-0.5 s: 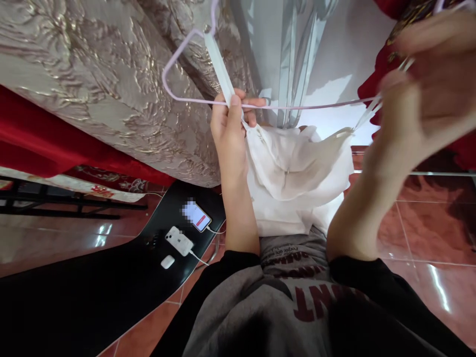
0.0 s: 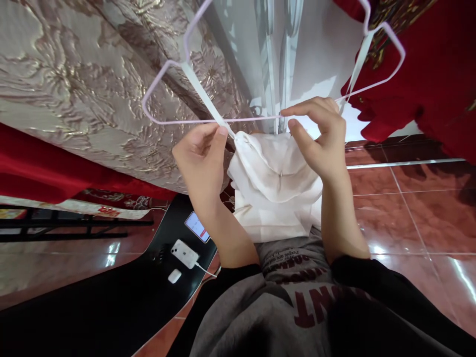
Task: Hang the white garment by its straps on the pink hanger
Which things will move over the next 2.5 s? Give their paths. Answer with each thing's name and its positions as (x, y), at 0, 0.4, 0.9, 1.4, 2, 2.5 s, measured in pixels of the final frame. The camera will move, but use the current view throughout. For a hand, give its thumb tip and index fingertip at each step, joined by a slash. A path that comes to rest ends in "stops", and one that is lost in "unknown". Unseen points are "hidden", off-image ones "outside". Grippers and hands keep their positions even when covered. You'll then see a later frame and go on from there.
left hand: (227, 132)/(231, 132) (118, 112)/(166, 90) (101, 124)/(127, 79) (216, 112)/(229, 108) (224, 117)/(228, 115) (231, 117)/(237, 115)
right hand: (295, 123)/(286, 117) (296, 122)/(285, 116) (293, 127)/(283, 117) (322, 118)/(318, 102) unknown

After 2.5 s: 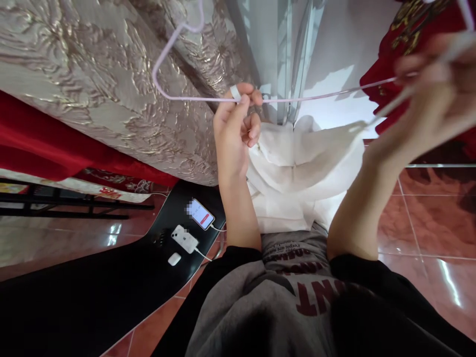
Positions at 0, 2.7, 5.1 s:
white garment with straps: (297, 177) (287, 177) (298, 174)
left hand: (244, 98)/(252, 96) (230, 102)/(228, 89) (216, 94)/(228, 98)

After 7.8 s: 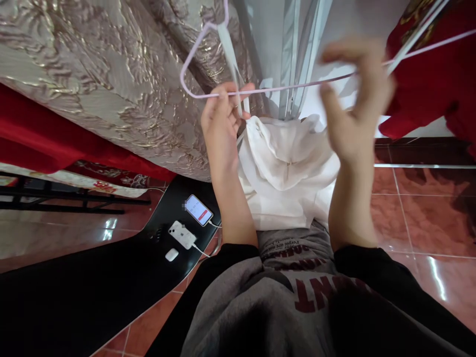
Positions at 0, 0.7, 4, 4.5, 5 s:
pink plastic hanger: (305, 84) (306, 95) (303, 91) (305, 97) (307, 79)
white garment with straps: (289, 173) (289, 176) (291, 173) (304, 170) (292, 173)
left hand: (221, 93)/(236, 92) (216, 126)/(237, 120) (206, 84)/(226, 87) (209, 87)/(229, 98) (229, 94)/(245, 93)

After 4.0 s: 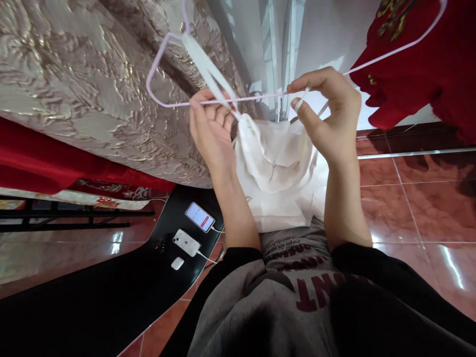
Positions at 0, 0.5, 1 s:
pink plastic hanger: (283, 94) (285, 100) (286, 83)
white garment with straps: (281, 175) (293, 171) (283, 174)
left hand: (189, 97)/(208, 97) (193, 99)/(212, 108) (213, 104)/(228, 102)

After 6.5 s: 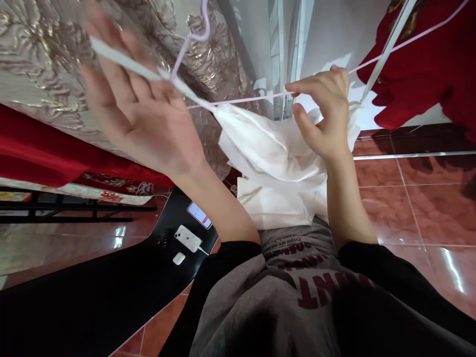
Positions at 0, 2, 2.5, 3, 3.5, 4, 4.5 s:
pink plastic hanger: (286, 93) (293, 90) (304, 92) (302, 94) (287, 89) (295, 91) (288, 87)
white garment with straps: (281, 169) (291, 171) (282, 173) (283, 173) stops
left hand: (89, 89)/(100, 30) (212, 93)/(228, 94) (160, 111)/(147, 97) (178, 73)/(165, 68) (197, 91)/(215, 102) (199, 90)/(214, 100) (212, 101)/(231, 102)
right hand: (296, 109)/(286, 94) (376, 61)/(359, 51) (358, 80)/(338, 63) (349, 88)/(332, 63) (360, 83)/(367, 41) unknown

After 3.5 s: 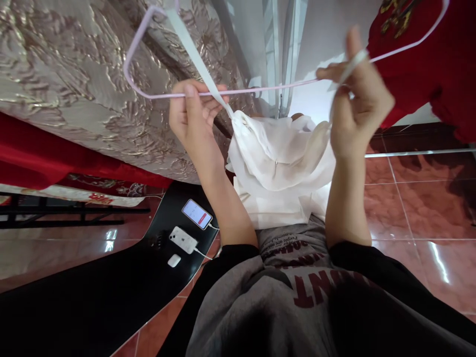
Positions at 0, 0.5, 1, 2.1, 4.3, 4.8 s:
left hand: (189, 88)/(208, 99) (191, 86)/(208, 97) (205, 98)/(225, 99) (205, 88)/(220, 93) (148, 55)/(161, 60) (162, 84)/(179, 93)

